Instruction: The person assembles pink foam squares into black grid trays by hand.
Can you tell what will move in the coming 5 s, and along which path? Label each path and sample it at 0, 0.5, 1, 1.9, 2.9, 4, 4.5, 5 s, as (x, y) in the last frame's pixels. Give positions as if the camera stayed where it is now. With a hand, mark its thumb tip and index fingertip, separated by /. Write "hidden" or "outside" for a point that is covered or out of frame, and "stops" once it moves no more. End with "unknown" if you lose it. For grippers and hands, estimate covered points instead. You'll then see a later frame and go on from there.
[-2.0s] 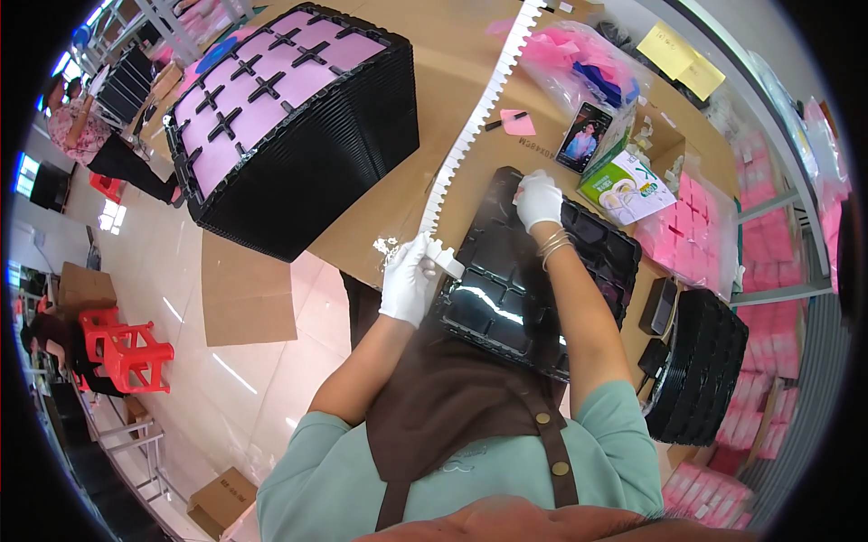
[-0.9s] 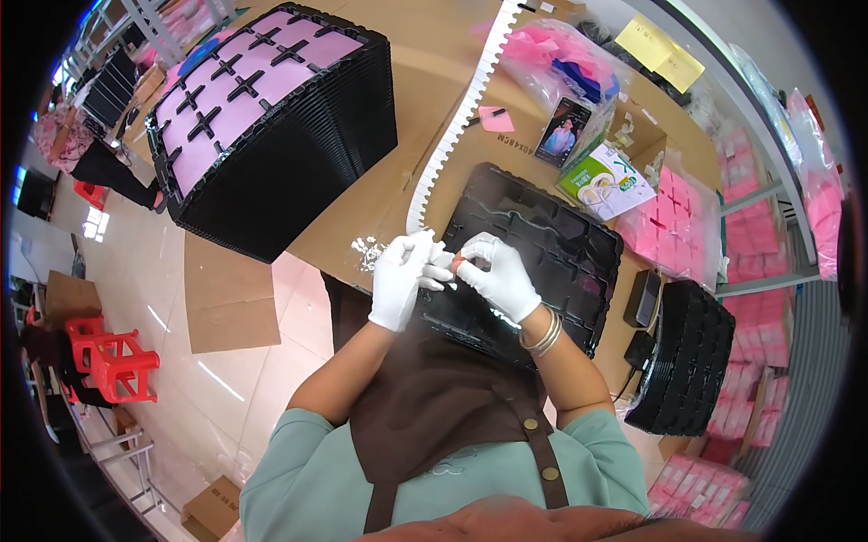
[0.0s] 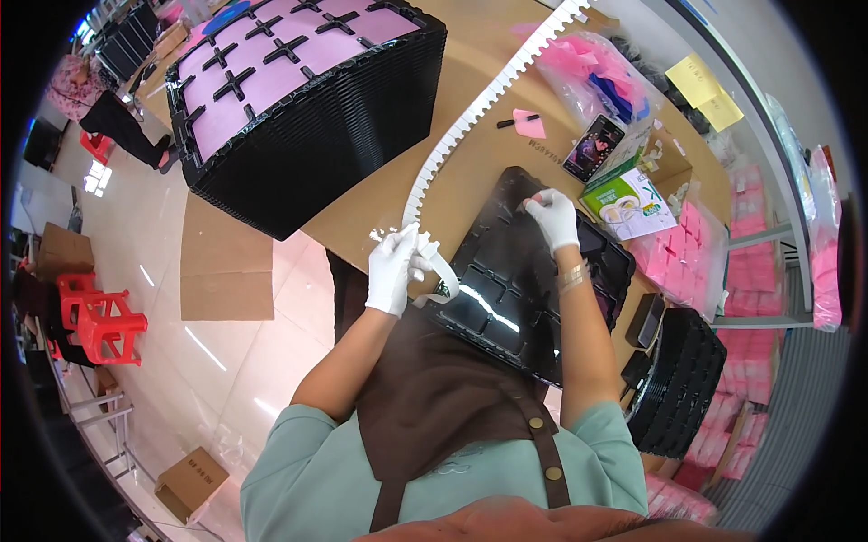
long white notched adhesive strip: (456, 133) (466, 150) (469, 143) (471, 149) (427, 150) (483, 163) (470, 167) (452, 164)
small white adhesive tab: hidden hidden hidden hidden hidden hidden (508, 323) (566, 355)
left hand: (413, 232)/(420, 233) (416, 237)/(423, 238) (430, 248)/(435, 248) (425, 256)/(431, 256) (419, 261)/(426, 263) (463, 270)/(469, 266) (453, 264)/(459, 266) (449, 267)/(450, 270)
right hand: (524, 206)/(534, 205) (530, 198)/(543, 189) (528, 192)/(541, 190) (499, 215)/(501, 213) (469, 287)/(480, 273) (557, 275)/(566, 267) (525, 324)/(531, 322) (573, 352)/(578, 354)

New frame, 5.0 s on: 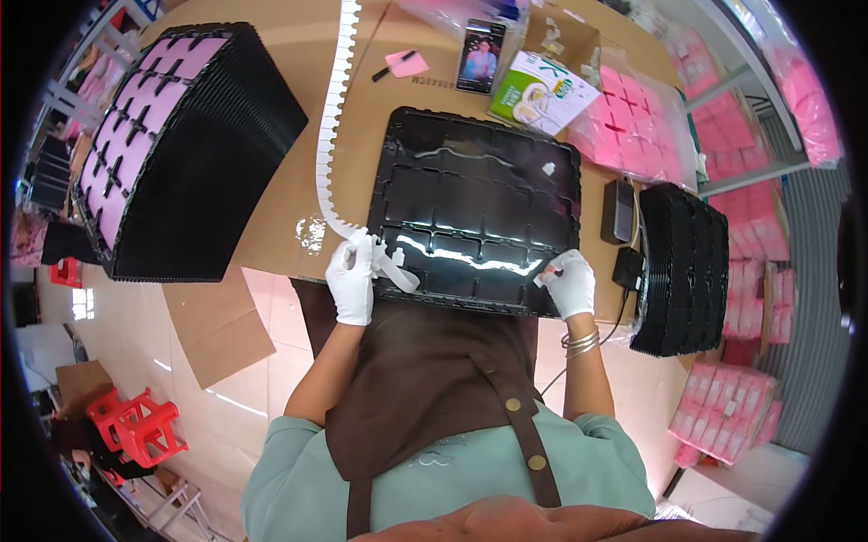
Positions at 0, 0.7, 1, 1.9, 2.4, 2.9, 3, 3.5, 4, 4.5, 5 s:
long white notched adhesive strip: (327, 140) (332, 135) (331, 118) (324, 114) (315, 144) (300, 162) (298, 163) (316, 123) (290, 96) (367, 83) (367, 83)
pink foam sheet of squares: (627, 123) (627, 123) (627, 123) (627, 123) (627, 123) (627, 123) (627, 123) (627, 123) (626, 117) (634, 112) (528, 171)
small white adhesive tab: (540, 280) (554, 288) (558, 185) (553, 175) hidden hidden hidden hidden hidden hidden hidden
left hand: (367, 240)/(371, 242) (371, 249)/(373, 250) (373, 247)/(373, 247) (372, 246)/(373, 245) (350, 251)/(365, 260) (353, 261)/(367, 270) (352, 261)/(367, 271) (351, 265)/(364, 274) (299, 260)/(278, 246) (416, 224)/(430, 218) (459, 196)/(462, 201)
right hand: (546, 275)/(552, 275) (564, 274)/(565, 275) (565, 177)/(564, 177) (560, 167)/(561, 168) (415, 256)/(413, 254) (412, 254)/(416, 252) (412, 257)/(418, 256) (578, 57)/(572, 50) (598, 149)/(603, 142) (648, 116)/(650, 109) (589, 209)/(604, 196)

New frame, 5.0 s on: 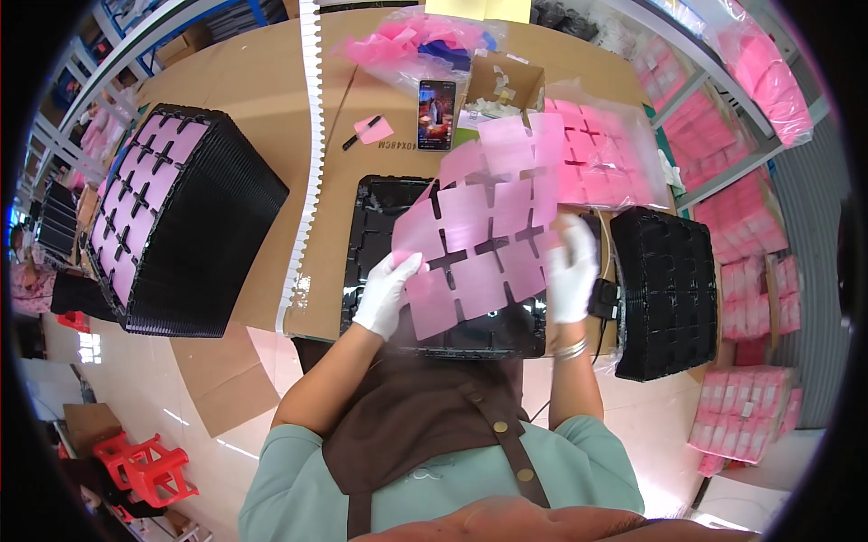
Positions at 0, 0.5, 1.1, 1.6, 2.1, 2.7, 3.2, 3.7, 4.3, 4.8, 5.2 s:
black plastic grid tray: (445, 266) (445, 266) (445, 266) (445, 266) (445, 266) (445, 266) (445, 266) (446, 272) (132, 192) (148, 194) (141, 198)
pink foam sheet of squares: (481, 224) (454, 236) (452, 259) (450, 264) (451, 265) (449, 265) (449, 265) (446, 271) (131, 192) (148, 194) (141, 198)
left hand: (419, 255)/(425, 258) (379, 256)/(388, 262) (374, 312)/(357, 278) (371, 317)/(351, 284) (414, 260)/(400, 229) (406, 250)/(388, 215) (401, 355)/(380, 313) (359, 327)/(343, 315) (107, 299)/(100, 285) (114, 288)/(101, 287) (193, 321)/(177, 317)
right hand: (548, 251)/(563, 235) (538, 273)/(539, 266) (530, 327)/(531, 321) (536, 326)/(537, 320) (535, 246)/(534, 237) (520, 221)/(521, 217) (506, 322)/(505, 317) (544, 293)/(549, 297) (470, 304)/(468, 292) (459, 316)/(459, 304) (447, 321)/(447, 309)

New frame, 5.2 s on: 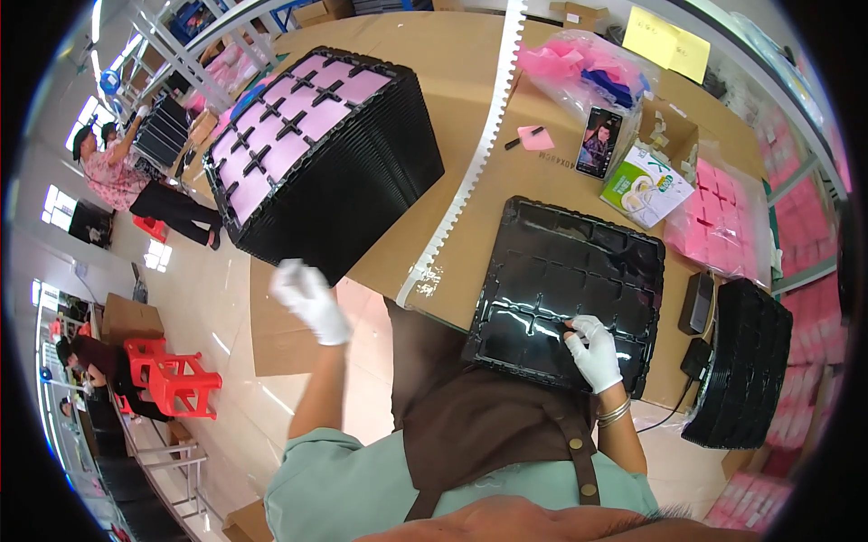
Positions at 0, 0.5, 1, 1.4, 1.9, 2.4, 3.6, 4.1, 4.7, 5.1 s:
long white notched adhesive strip: (484, 149) (456, 176) (478, 190) (447, 184) (466, 177) (460, 181) (490, 174) (485, 180) (437, 171) (443, 176)
small white adhesive tab: hidden hidden hidden (510, 256) (533, 228) stops
small white adhesive tab: hidden hidden hidden hidden hidden hidden hidden (511, 310) (617, 358) (621, 368)
left hand: (315, 264)/(298, 255) (439, 302)/(426, 286) (453, 302)/(470, 301) (452, 284)/(457, 291) (459, 285)/(466, 291) (453, 276)/(460, 280) (480, 281)/(488, 285) (492, 292)/(500, 299) (438, 283)/(443, 287) (441, 284)/(445, 288)
right hand: (567, 338)/(569, 326) (500, 323)/(498, 316) (482, 326)/(479, 330) (518, 261)/(524, 258) (494, 293)/(499, 289) (507, 336)/(509, 332) (618, 259)/(623, 255) (518, 309)/(524, 305) (627, 352)/(637, 347) (631, 362)/(637, 358)

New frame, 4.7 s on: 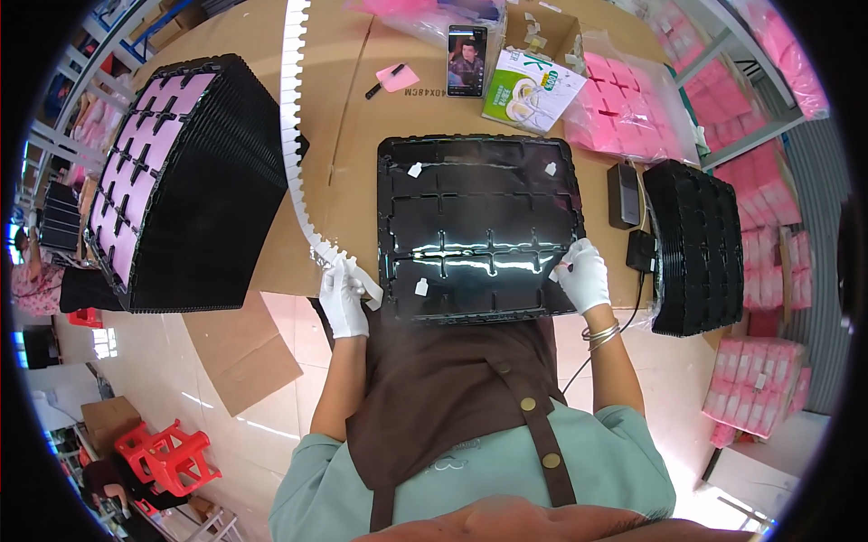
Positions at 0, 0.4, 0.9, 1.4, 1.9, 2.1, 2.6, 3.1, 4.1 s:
long white notched adhesive strip: (290, 149) (300, 152) (305, 143) (305, 147) (306, 145) (311, 134) (313, 131) (315, 138) (316, 143)
small white adhesive tab: (555, 275) (561, 285) (555, 276) (555, 276) (566, 239) (557, 184) hidden hidden hidden
left hand: (337, 262)/(345, 264) (341, 262)/(347, 264) (343, 263)/(351, 266) (346, 263)/(353, 265) (345, 261)/(354, 265) (347, 259)/(356, 265) (351, 261)/(360, 264) stops
right hand: (563, 266)/(572, 258) (570, 275)/(576, 270) (563, 266)/(568, 262) (558, 274)/(563, 274) (575, 234)/(573, 235) (562, 180)/(562, 178) stops

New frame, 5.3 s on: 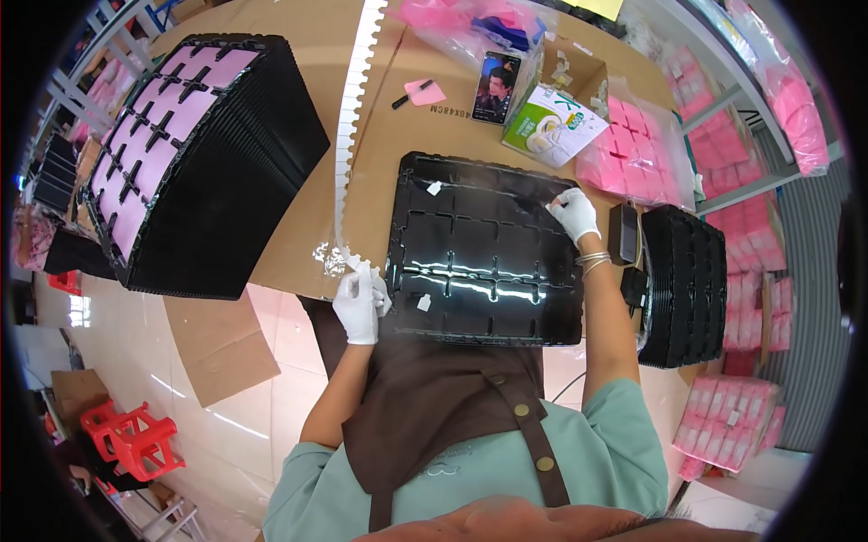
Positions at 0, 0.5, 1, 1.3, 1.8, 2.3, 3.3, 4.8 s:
long white notched adhesive strip: (345, 146) (346, 144) (345, 145) (356, 138) (362, 134) (364, 135) (362, 139) (356, 163)
left hand: (364, 268)/(371, 270) (365, 267)/(372, 273) (366, 266)/(374, 273) (374, 270)/(380, 275) stops
right hand: (550, 207)/(559, 207) (551, 206)/(558, 206) (541, 211)/(544, 213) (454, 186)/(455, 181) (445, 189)/(451, 184) (446, 189)/(448, 190) (442, 190)/(448, 189) (439, 298)/(443, 298)

